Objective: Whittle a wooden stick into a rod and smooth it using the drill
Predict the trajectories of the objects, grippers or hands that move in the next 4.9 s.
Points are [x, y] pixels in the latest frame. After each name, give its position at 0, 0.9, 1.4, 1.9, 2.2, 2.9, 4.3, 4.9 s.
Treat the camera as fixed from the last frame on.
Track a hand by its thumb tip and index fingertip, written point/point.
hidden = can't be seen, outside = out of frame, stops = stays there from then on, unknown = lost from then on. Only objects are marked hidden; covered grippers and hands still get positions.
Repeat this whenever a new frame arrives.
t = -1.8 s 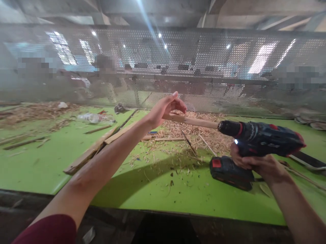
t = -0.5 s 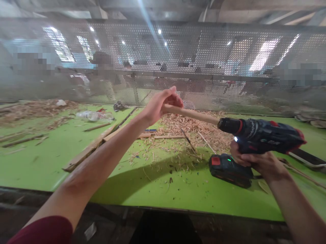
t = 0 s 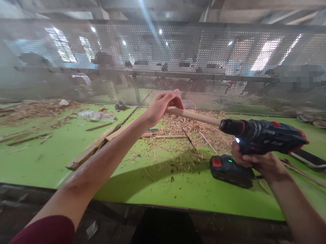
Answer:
pale whittled wooden stick: [194, 116] [193, 119] [193, 119] [193, 119] [193, 120] [193, 119] [121, 105] [169, 103]
left hand: [180, 86]/[181, 106] [183, 91]/[181, 110] [184, 94]/[180, 112] [183, 95]/[180, 113] [184, 97]/[180, 113] [187, 105]/[179, 114] [133, 107]/[124, 109] [173, 87]/[172, 101]
right hand: [240, 155]/[234, 150] [239, 154]/[234, 149] [240, 155]/[234, 150] [241, 155]/[233, 149] [241, 154]/[233, 149] [239, 155]/[231, 149] [248, 158]/[236, 152] [243, 156]/[238, 153]

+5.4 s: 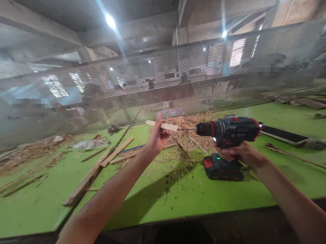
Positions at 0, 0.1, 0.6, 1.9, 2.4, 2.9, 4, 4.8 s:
pale whittled wooden stick: [162, 125] [162, 126] [153, 125] [157, 129] [161, 129] [163, 128] [167, 128] [168, 129]
left hand: [163, 113]/[163, 123] [162, 113]/[162, 124] [154, 111]/[157, 128] [159, 120]/[159, 134] [161, 119]/[162, 132] [165, 119]/[164, 133] [168, 118]/[169, 131] [171, 143]/[169, 158]

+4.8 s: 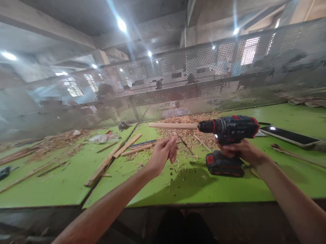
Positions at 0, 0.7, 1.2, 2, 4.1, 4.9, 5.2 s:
dark blue and red cordless drill: [233, 135] [224, 132] [174, 132] [157, 134] hidden [161, 136] [160, 136]
pale whittled wooden stick: [173, 126] [176, 111] [133, 121] [119, 121] [127, 120] stops
left hand: [176, 137]/[173, 151] [142, 173]/[143, 178] [138, 168]/[137, 175] [138, 172]/[138, 178] [111, 106]/[114, 111] [110, 101]/[115, 110] [114, 102]/[117, 110]
right hand: [221, 146]/[218, 144] [209, 140]/[211, 136] [164, 143]/[167, 138] [148, 147]/[149, 145] unknown

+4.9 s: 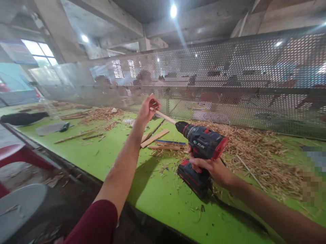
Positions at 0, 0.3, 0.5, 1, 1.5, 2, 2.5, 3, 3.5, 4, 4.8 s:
pale whittled wooden stick: [163, 116] [165, 115] [165, 115] [167, 117] [169, 115] stops
left hand: [153, 91]/[155, 102] [157, 93]/[157, 102] [159, 94]/[159, 103] [163, 96]/[162, 106] [166, 98]/[165, 108] [164, 95]/[164, 107] [163, 96]/[163, 105] [162, 94]/[164, 106] [162, 94]/[164, 107] [161, 93]/[164, 107] [164, 95]/[164, 106]
right hand: [188, 159]/[192, 161] [189, 158]/[194, 162] [189, 160]/[196, 166] [188, 159]/[187, 155] [188, 160]/[195, 164] [189, 160]/[194, 161] [189, 160]/[191, 158] [189, 160]/[191, 158] [190, 164]/[191, 160] [189, 162]/[188, 156] [188, 160]/[192, 158]

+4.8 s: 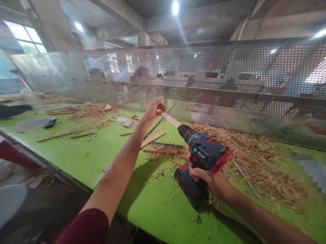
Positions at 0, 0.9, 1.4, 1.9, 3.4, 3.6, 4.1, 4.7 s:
dark blue and red cordless drill: [205, 159] [214, 165] stops
left hand: [163, 96]/[163, 108] [167, 94]/[167, 107] [167, 95]/[166, 109] [167, 96]/[167, 109] [164, 98]/[163, 110] [166, 101]/[163, 112] [162, 103]/[159, 113] [160, 102]/[158, 113]
right hand: [187, 169]/[190, 166] [192, 175]/[196, 174] [191, 175]/[197, 175] [192, 177]/[195, 174] stops

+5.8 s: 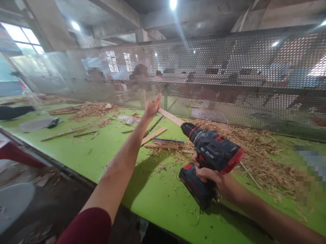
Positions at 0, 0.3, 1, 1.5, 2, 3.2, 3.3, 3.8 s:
right hand: [195, 168]/[199, 170] [195, 168]/[196, 167] [195, 168]/[196, 167] [195, 169]/[200, 170] [195, 169]/[202, 171] [195, 168]/[207, 176] [195, 168]/[204, 176] [194, 169]/[193, 167]

